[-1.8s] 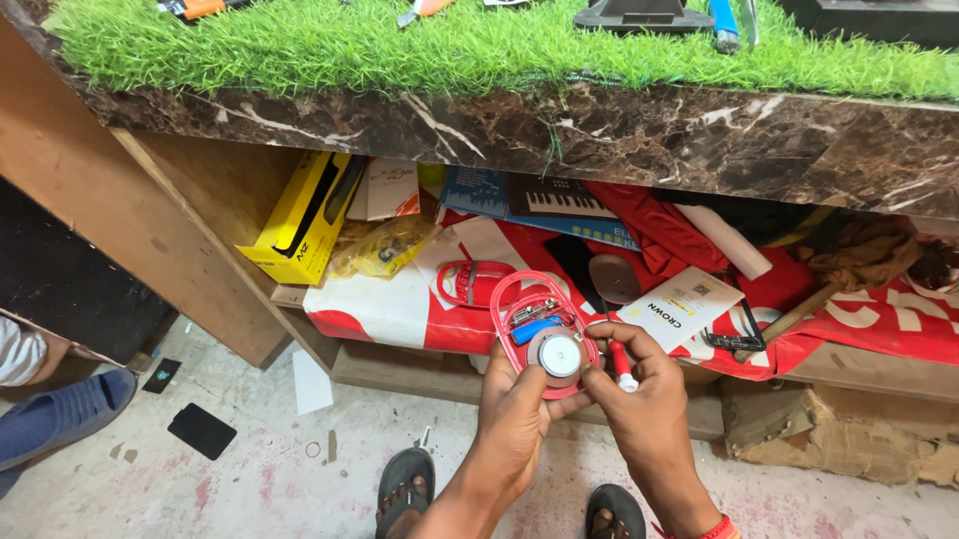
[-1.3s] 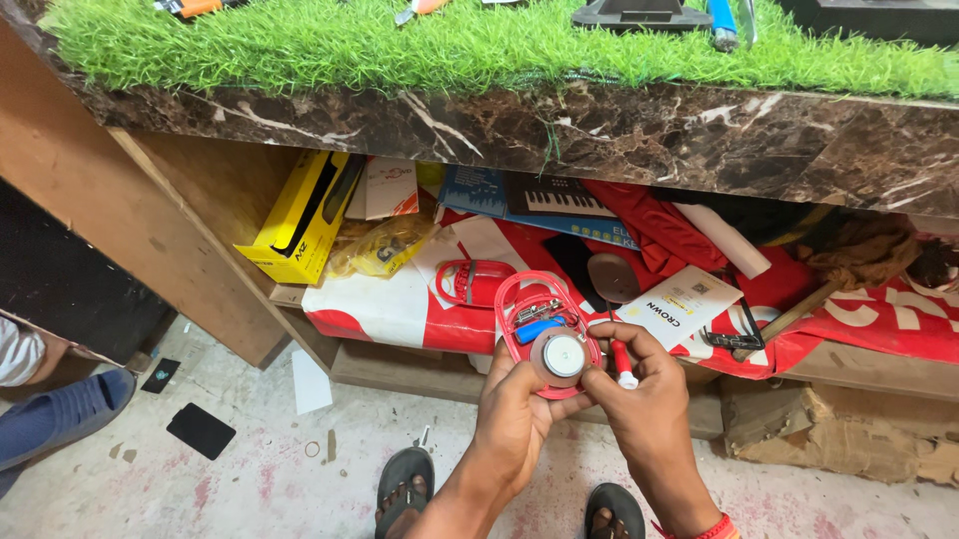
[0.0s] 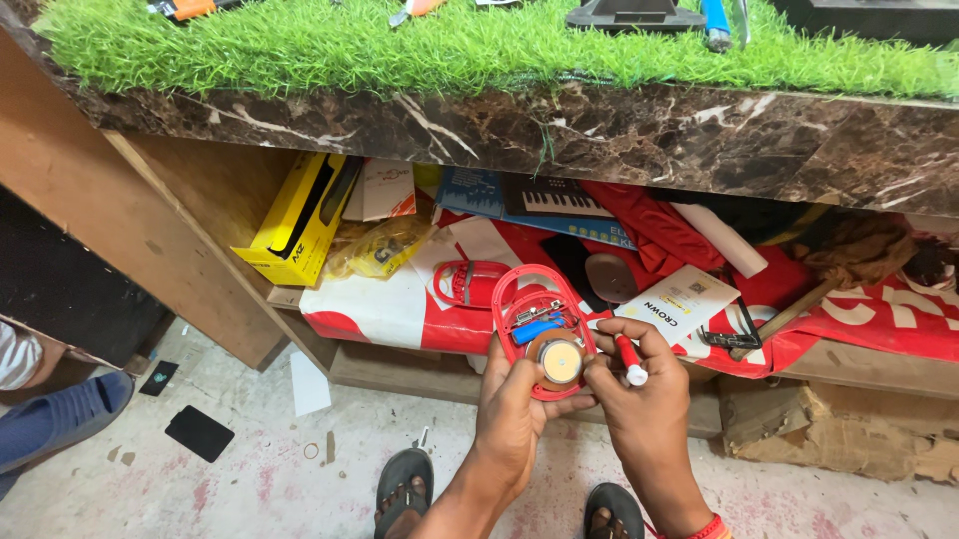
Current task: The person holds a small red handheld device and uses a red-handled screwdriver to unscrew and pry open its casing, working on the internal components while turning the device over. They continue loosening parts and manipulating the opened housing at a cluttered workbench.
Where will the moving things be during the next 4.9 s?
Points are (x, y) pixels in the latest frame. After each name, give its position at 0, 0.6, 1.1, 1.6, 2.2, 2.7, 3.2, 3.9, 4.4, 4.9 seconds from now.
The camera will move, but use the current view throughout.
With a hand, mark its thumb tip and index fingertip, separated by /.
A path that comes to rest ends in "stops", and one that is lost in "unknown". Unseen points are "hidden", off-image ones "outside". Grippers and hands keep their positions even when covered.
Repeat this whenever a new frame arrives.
red-handled screwdriver with white cap: (626, 350) (617, 348) (618, 347) (630, 347) (609, 353) (604, 354) (604, 354) (620, 352) stops
left hand: (538, 358)/(541, 315) (568, 353)/(558, 325) (569, 355)/(558, 329) (559, 364)/(544, 335) (562, 367)/(547, 343) (561, 367)/(548, 341) (563, 367)/(549, 342) (559, 364)/(541, 336) (529, 351)/(550, 333) (536, 347)/(550, 329)
right hand: (592, 358)/(601, 328) (584, 360)/(593, 328) (590, 353)/(596, 326) (619, 337)/(592, 343) (590, 345)/(573, 350) (583, 347)/(569, 352) (582, 347)/(568, 355) (609, 340)/(592, 349) stops

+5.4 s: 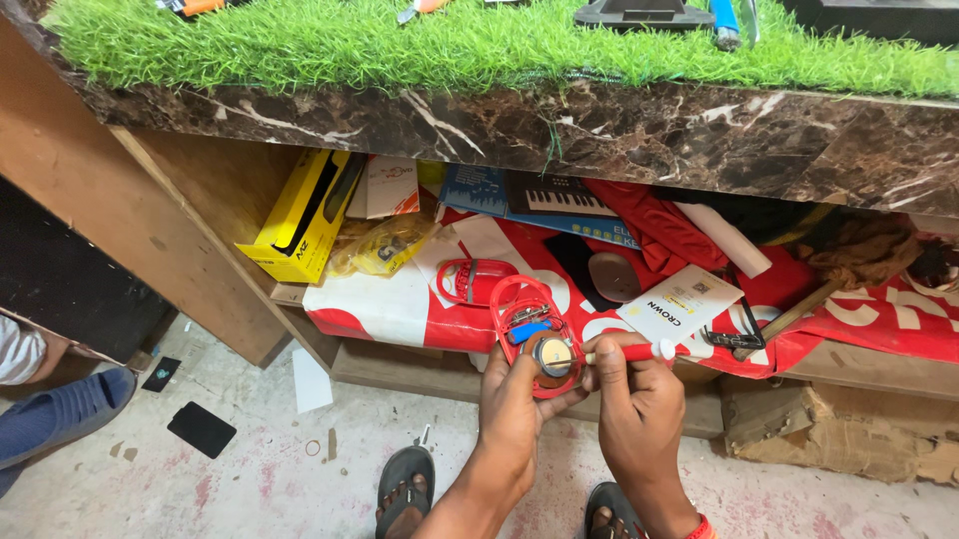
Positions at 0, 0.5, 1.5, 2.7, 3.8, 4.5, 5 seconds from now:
left hand: (536, 349)/(553, 329) (519, 343)/(535, 327) (532, 343)/(545, 332) (524, 339)/(539, 331) stops
right hand: (608, 342)/(588, 355) (607, 341)/(588, 353) (604, 342)/(585, 353) (609, 345)/(589, 352) (594, 353)/(576, 361) stops

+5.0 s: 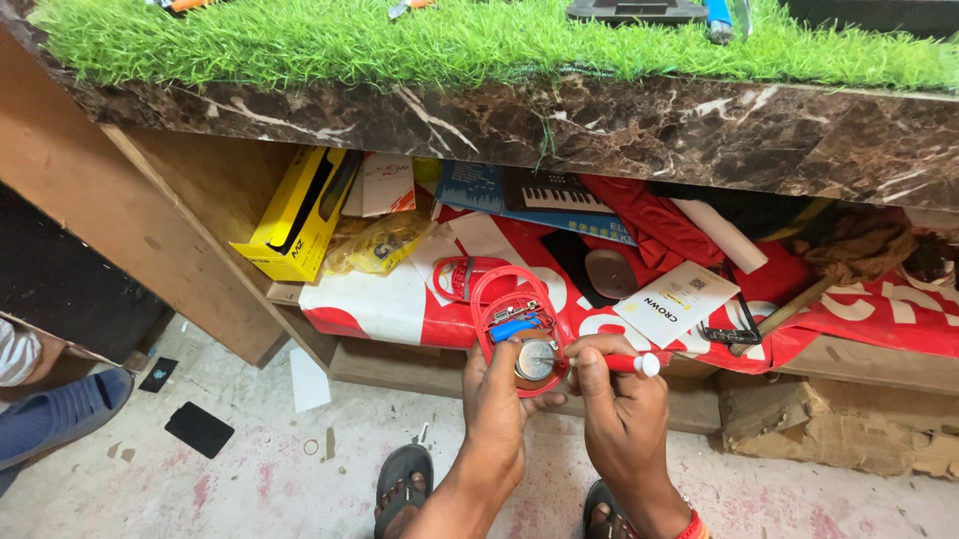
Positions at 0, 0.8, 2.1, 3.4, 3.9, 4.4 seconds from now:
red-handled screwdriver with white cap: (605, 361) (606, 360) (607, 365) (656, 331) (639, 337) (588, 339)
left hand: (515, 335)/(532, 328) (514, 334)/(534, 328) (515, 332)/(530, 324) (522, 346)/(528, 319) (547, 353)/(547, 325) (535, 348)/(533, 322)
right hand: (588, 350)/(570, 358) (589, 348)/(571, 355) (584, 353)/(573, 358) (660, 325)/(628, 309) (635, 324)/(618, 311) (570, 314)/(565, 305)

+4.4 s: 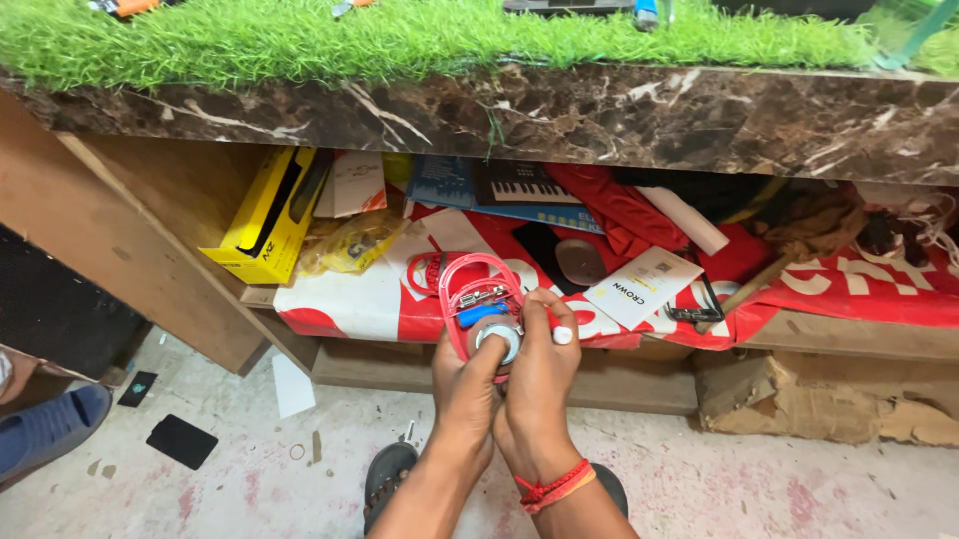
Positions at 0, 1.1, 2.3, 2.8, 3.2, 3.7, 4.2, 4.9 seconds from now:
open red speaker housing with blue battery: (482, 316) (494, 318) (499, 320) (498, 322) (498, 322) (499, 322) (500, 322) (514, 328)
red-handled screwdriver with white cap: (556, 323) (561, 325) (565, 329) (564, 329) (564, 330) (565, 329) (565, 329) (589, 333)
left hand: (504, 334)/(502, 310) (515, 338)/(512, 312) (519, 341)/(517, 318) (520, 340)/(518, 316) (520, 341)/(517, 317) (520, 341)/(518, 318) (521, 341)/(519, 318) (531, 345)/(532, 324)
right hand: (537, 300)/(533, 292) (539, 301)/(542, 292) (543, 303)/(545, 294) (545, 303)/(546, 295) (544, 304)/(545, 294) (545, 302)/(546, 294) (545, 302)/(546, 297) (564, 311)/(557, 305)

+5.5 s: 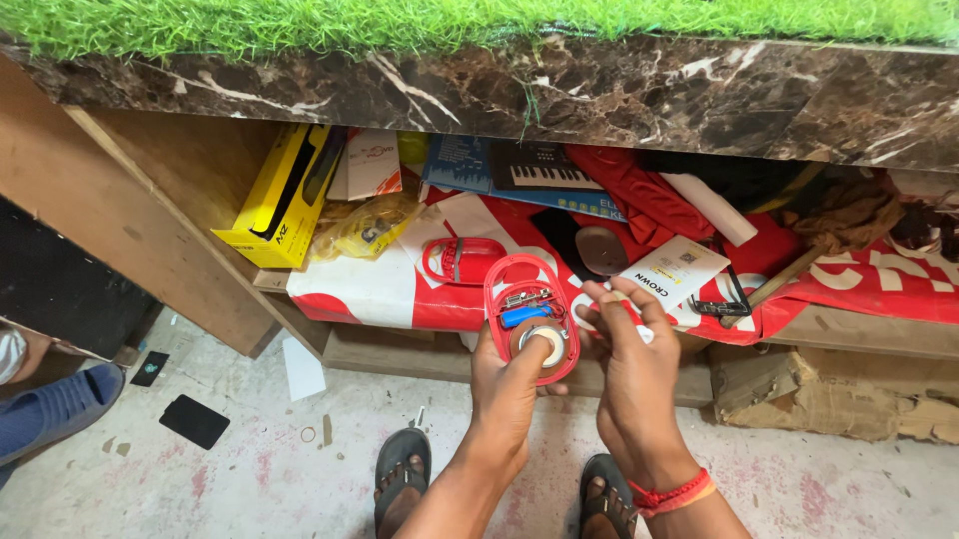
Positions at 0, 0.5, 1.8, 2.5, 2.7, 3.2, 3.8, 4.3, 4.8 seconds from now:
open red speaker housing with blue battery: (530, 317) (525, 316) (534, 319) (476, 303) (438, 300) (415, 307) (408, 301) (412, 300) (418, 297)
red-handled screwdriver with white cap: (629, 314) (657, 303) (628, 319) (659, 306) (662, 303) (549, 301) (486, 242) (448, 225) (462, 218)
red speaker cover with grey strap: (465, 260) (465, 260) (465, 260) (465, 260) (465, 260) (465, 260) (457, 261) (437, 255) (438, 255)
left hand: (546, 332)/(546, 308) (528, 329)/(540, 313) (531, 319)/(539, 305) (464, 293)/(476, 295) (419, 286)/(441, 289) (382, 308)/(408, 298) (368, 304)/(400, 291) (374, 303)/(414, 290) (378, 301)/(418, 289)
right hand: (609, 297)/(612, 279) (654, 291)/(612, 293) (577, 320)/(598, 283) (622, 292)/(632, 274) (631, 289)/(638, 276) (516, 287)/(531, 273) (475, 249)/(487, 231) (443, 265)/(431, 244) (450, 263)/(445, 231)

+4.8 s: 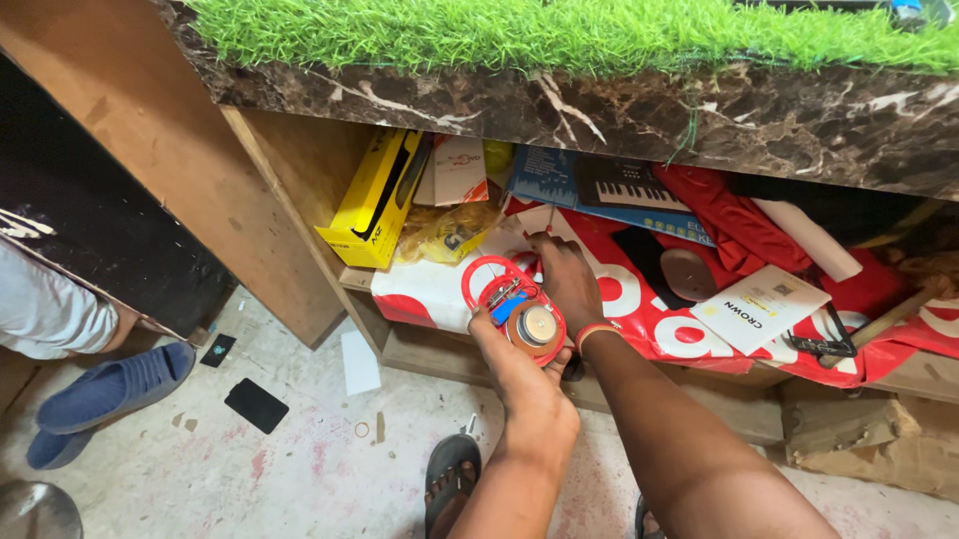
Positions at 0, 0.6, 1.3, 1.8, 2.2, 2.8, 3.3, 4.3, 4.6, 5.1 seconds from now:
open red speaker housing with blue battery: (512, 308) (507, 308) (586, 316) (640, 339) (631, 335) (624, 331) (624, 331) (648, 343) stops
red-handled screwdriver with white cap: (548, 232) (542, 237) (701, 338) (760, 357) (751, 355) (737, 361) (738, 362) (766, 351) stops
red speaker cover with grey strap: (520, 266) (522, 267) (546, 281) stops
small red button strip: hidden hidden (636, 320) (676, 348) (659, 350) (647, 353) (646, 354) (675, 348) stops
left hand: (476, 309)/(511, 300) (462, 308)/(503, 289) (558, 308)/(599, 307) (635, 352)/(646, 327) (647, 352)/(633, 320) (630, 338)/(628, 323) (626, 334)/(622, 317) (587, 328)/(642, 322) stops
right hand: (532, 276)/(529, 243) (514, 283)/(524, 247) (626, 335)/(688, 293) (657, 368)/(733, 316) (651, 374)/(720, 319) (635, 383)/(706, 324) (632, 386)/(705, 326) (652, 368)/(736, 315) stops

